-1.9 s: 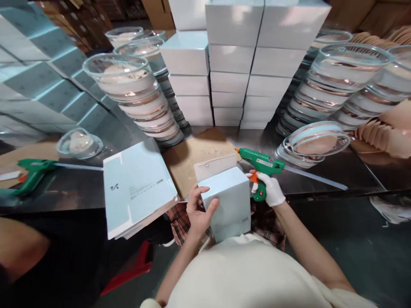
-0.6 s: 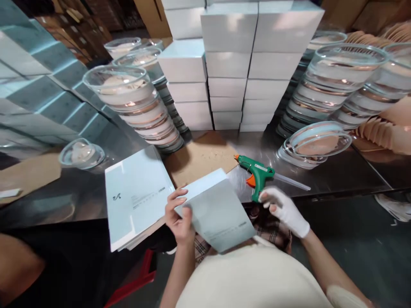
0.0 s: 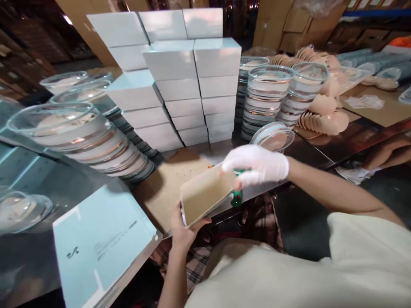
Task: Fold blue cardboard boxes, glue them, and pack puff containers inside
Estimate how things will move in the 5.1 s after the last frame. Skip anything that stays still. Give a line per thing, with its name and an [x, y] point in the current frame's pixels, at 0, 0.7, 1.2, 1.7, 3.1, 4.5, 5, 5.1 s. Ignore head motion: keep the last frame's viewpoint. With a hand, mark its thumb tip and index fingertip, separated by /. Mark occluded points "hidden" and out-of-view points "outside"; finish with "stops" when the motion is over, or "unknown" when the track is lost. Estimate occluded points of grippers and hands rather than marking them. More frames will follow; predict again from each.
green hot glue gun: [236, 190] [236, 190] [236, 190] [236, 190] [232, 211] [231, 176] stops
light blue cardboard box: [205, 195] [217, 196] [212, 195] [207, 195] [209, 219] [213, 222] [193, 212] [181, 199]
bunch of clear puff containers: [273, 136] [262, 132] [205, 146] [210, 197] hidden hidden hidden hidden
left hand: [205, 212]/[187, 196] [209, 222]/[193, 195] unknown
right hand: [228, 184]/[220, 175] [278, 90]/[243, 107] [200, 111]/[193, 110] [237, 209]/[225, 177] [226, 222]/[229, 219] [222, 214]/[211, 200] [223, 225]/[222, 197] unknown

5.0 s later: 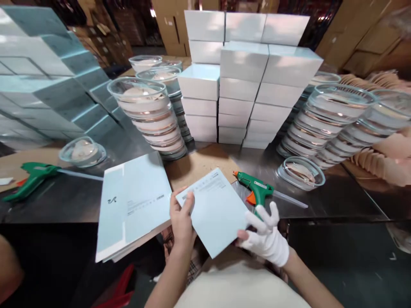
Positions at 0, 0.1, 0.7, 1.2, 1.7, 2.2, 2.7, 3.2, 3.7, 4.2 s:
light blue cardboard box: [215, 210] [210, 194] [155, 28] outside outside outside [177, 9] [200, 48] [200, 62] [201, 60]
light blue cardboard box: [244, 62] [244, 62] [244, 62] [244, 62] [250, 55] [249, 51] [249, 51] [243, 54] [244, 66] [244, 66]

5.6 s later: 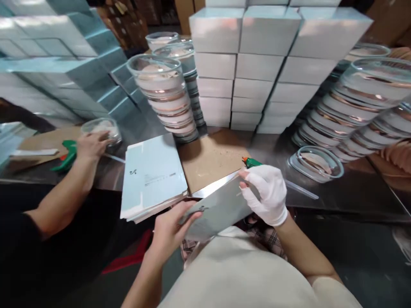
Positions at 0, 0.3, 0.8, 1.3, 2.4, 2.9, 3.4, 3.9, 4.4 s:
green hot glue gun: [253, 163] [253, 163] [253, 163] [253, 163] [296, 190] [263, 202] [265, 175] [262, 168] [262, 168]
light blue cardboard box: [217, 210] [221, 210] [225, 214] [244, 203] [242, 203] [241, 201] [235, 204] [242, 209] [238, 206]
left hand: [199, 217]/[199, 211] [194, 217]/[199, 208] [216, 231]/[213, 205] unknown
right hand: [244, 187]/[237, 176] [249, 216]/[243, 213] [259, 229]/[254, 209] [253, 211]/[250, 199] [272, 200]/[270, 193] [256, 212]/[263, 214] [261, 173]/[261, 184] [262, 190]/[249, 183] [259, 210]/[253, 190]

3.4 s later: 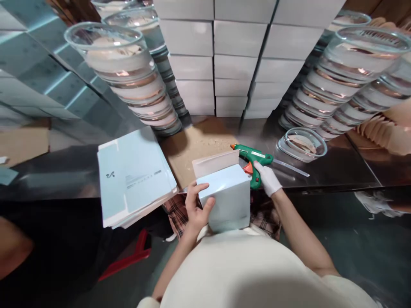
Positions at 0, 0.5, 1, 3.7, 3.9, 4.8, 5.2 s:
green hot glue gun: [254, 160] [251, 153] [251, 153] [251, 153] [251, 153] [267, 156] [276, 177]
light blue cardboard box: [225, 195] [232, 202] [228, 201] [234, 167] [230, 169] [229, 193] [232, 196]
bunch of clear puff containers: [302, 144] [302, 144] [302, 144] [236, 168] hidden hidden hidden
left hand: [211, 197]/[207, 186] [212, 198]/[197, 179] [202, 195]/[204, 191] [221, 204]/[216, 177] [220, 193]/[214, 174] [219, 198]/[215, 186] [227, 188]/[224, 181]
right hand: [251, 158]/[252, 169] [252, 176]/[239, 170] [251, 196]/[244, 176] [266, 185]/[254, 154] [251, 166]/[242, 159] [265, 163]/[268, 168] [262, 189]/[260, 184]

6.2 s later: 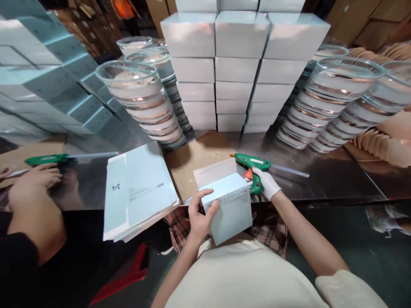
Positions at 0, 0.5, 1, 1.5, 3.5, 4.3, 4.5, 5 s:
light blue cardboard box: [226, 205] [233, 212] [230, 213] [233, 219] outside stops
light blue cardboard box: [139, 190] [139, 190] [139, 190] [139, 190] [136, 206] [207, 233] [217, 237] [237, 206]
left hand: [216, 201]/[212, 193] [217, 198]/[204, 183] [215, 203]/[216, 200] [219, 197]/[220, 194] [113, 207]/[91, 211] [192, 232]/[188, 209] [206, 259]/[201, 218] [216, 226]/[210, 203]
right hand: [250, 165]/[250, 174] [259, 182]/[238, 179] [246, 204]/[236, 197] [245, 205]/[232, 195] [269, 179]/[267, 177] [232, 224]/[217, 227] [240, 234]/[219, 245] [252, 212]/[247, 177]

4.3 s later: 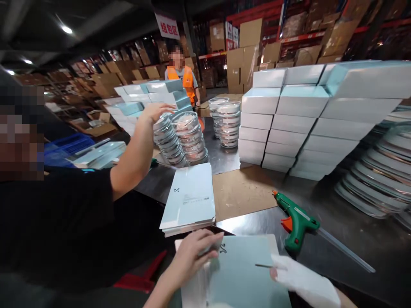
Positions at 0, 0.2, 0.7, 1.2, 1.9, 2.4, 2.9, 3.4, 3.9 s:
green hot glue gun: [295, 219] [295, 219] [295, 219] [295, 219] [304, 216] [302, 261] [306, 247] [302, 227] [303, 218]
light blue cardboard box: [236, 269] [244, 280] [272, 255] [267, 256] [251, 253] [265, 260] [264, 255] [259, 250] [272, 265]
left hand: [221, 260]/[221, 234] [226, 304]/[230, 250] [244, 268]/[242, 238] [255, 276]/[248, 245] [244, 238]/[240, 230] [268, 239]/[263, 230] [263, 240]/[257, 231] [249, 243]/[242, 231] [261, 251]/[252, 236]
right hand: [268, 268]/[248, 267] [276, 285]/[247, 289] [292, 267]/[288, 225] [295, 259]/[291, 249] [300, 227]/[307, 234] [291, 268]/[293, 270] [298, 262]/[304, 266] [303, 226]/[295, 237] [290, 233]/[278, 226]

